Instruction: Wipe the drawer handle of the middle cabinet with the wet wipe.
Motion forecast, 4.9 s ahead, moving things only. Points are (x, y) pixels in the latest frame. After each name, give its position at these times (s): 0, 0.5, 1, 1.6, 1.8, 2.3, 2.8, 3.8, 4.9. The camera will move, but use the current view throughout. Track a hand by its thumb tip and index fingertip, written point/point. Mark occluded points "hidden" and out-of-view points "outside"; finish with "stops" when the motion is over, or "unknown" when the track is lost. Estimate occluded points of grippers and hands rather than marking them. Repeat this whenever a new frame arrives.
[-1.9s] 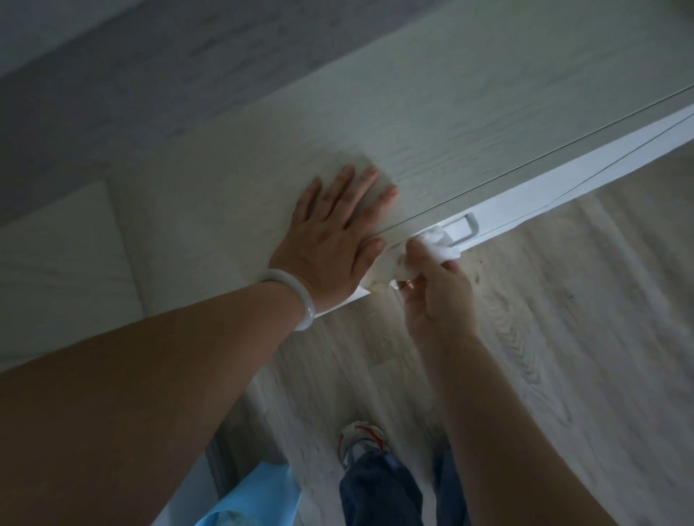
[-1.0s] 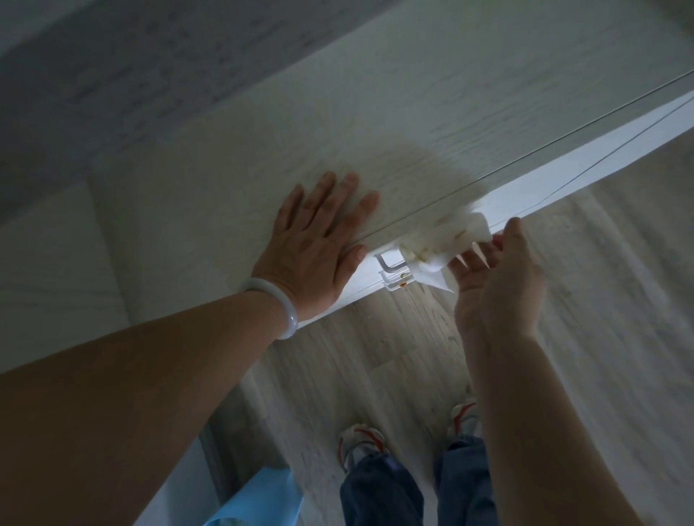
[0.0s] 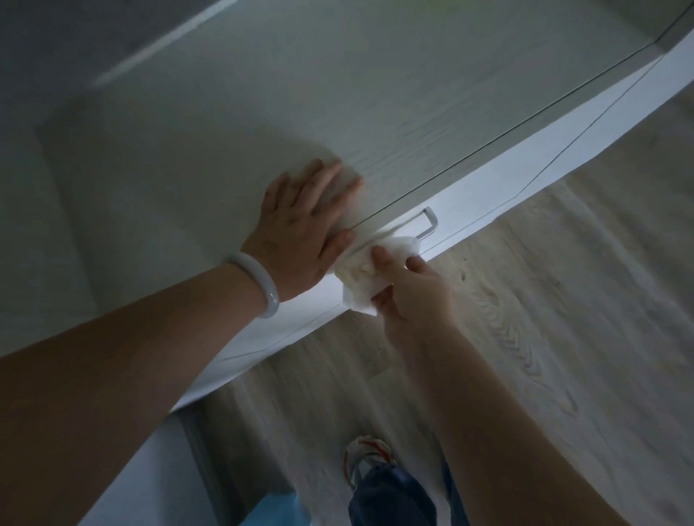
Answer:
white wet wipe: (369, 273) (408, 323) (400, 274) (390, 289) (373, 285) (395, 266) (395, 265) (382, 274) (404, 266)
right hand: (374, 253)/(379, 250) (416, 307)/(416, 303) (410, 257)/(412, 260) (400, 263)/(401, 258) (381, 283)/(379, 272) (394, 267)/(394, 267) (392, 269)/(397, 267) (375, 271)/(372, 272) (412, 252)/(418, 254)

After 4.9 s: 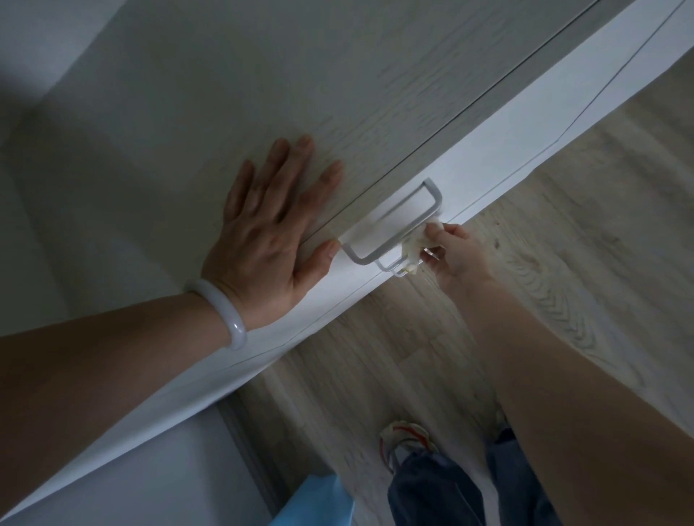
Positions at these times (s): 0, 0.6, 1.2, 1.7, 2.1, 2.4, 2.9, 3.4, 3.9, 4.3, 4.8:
white wet wipe: (416, 247) (412, 253) (389, 264) (389, 259) (418, 247) (422, 246) (421, 245) (410, 250) (414, 247) (426, 250) (424, 253)
left hand: (332, 232)/(328, 164) (334, 232)/(328, 163) (333, 233)/(329, 163) (332, 234)/(329, 164) (394, 355)/(400, 326) (387, 279)/(380, 286) (379, 269)/(378, 268) (378, 284)/(378, 253) (383, 272)/(386, 266) (395, 281)/(390, 283) (397, 274)/(395, 278)
right hand: (425, 230)/(432, 232) (423, 248)/(423, 251) (391, 262)/(403, 257) (383, 265)/(397, 254) (415, 241)/(429, 236) (416, 243)/(424, 238) (420, 238)/(421, 234) (408, 250)/(404, 248) (422, 236)/(413, 238) (431, 250)/(422, 255) (437, 260)/(432, 243)

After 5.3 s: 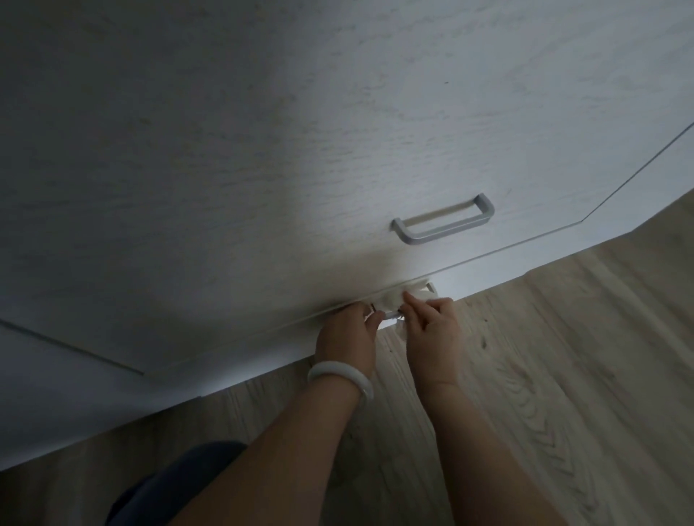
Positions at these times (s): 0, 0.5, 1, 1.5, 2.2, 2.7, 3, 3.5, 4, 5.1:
white wet wipe: (402, 305) (396, 318) (394, 326) (384, 332) (393, 327) (405, 318) (426, 306) (413, 321) (427, 304) (400, 305)
right hand: (406, 306)/(407, 291) (405, 312)/(400, 304) (402, 306)/(399, 305) (389, 318)/(384, 309) (405, 315)/(395, 310) (411, 308)/(409, 307) (425, 304)/(424, 297) (418, 305)/(415, 296) (439, 289)/(432, 314) (396, 309)/(393, 313)

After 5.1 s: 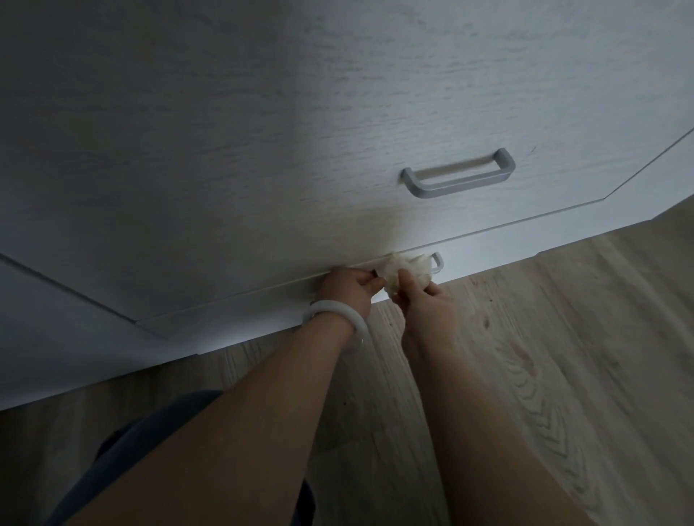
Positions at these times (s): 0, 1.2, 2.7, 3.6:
white wet wipe: (403, 271) (374, 281) (409, 288) (427, 278)
left hand: (383, 276)/(383, 280) (351, 287)/(367, 276) (366, 301)/(370, 281) (379, 285)/(373, 279)
right hand: (399, 275)/(396, 279) (382, 283)/(382, 279) (421, 278)/(415, 266) (445, 274)/(435, 259)

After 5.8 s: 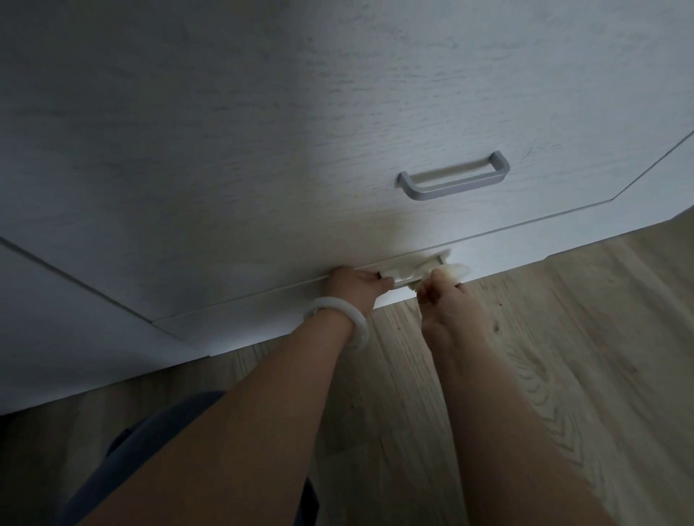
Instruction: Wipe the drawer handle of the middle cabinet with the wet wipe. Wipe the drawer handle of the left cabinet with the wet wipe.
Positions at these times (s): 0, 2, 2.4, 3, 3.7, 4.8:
white wet wipe: (438, 273) (404, 281) (417, 275) (405, 279) (443, 273) hidden
left hand: (388, 280)/(383, 285) (384, 304)/(385, 294) (369, 294)/(374, 285) (390, 281)/(379, 284) (392, 314)/(379, 271) unknown
right hand: (430, 274)/(429, 272) (384, 285)/(383, 287) (409, 273)/(414, 276) (399, 280)/(401, 282) (426, 272)/(424, 278) unknown

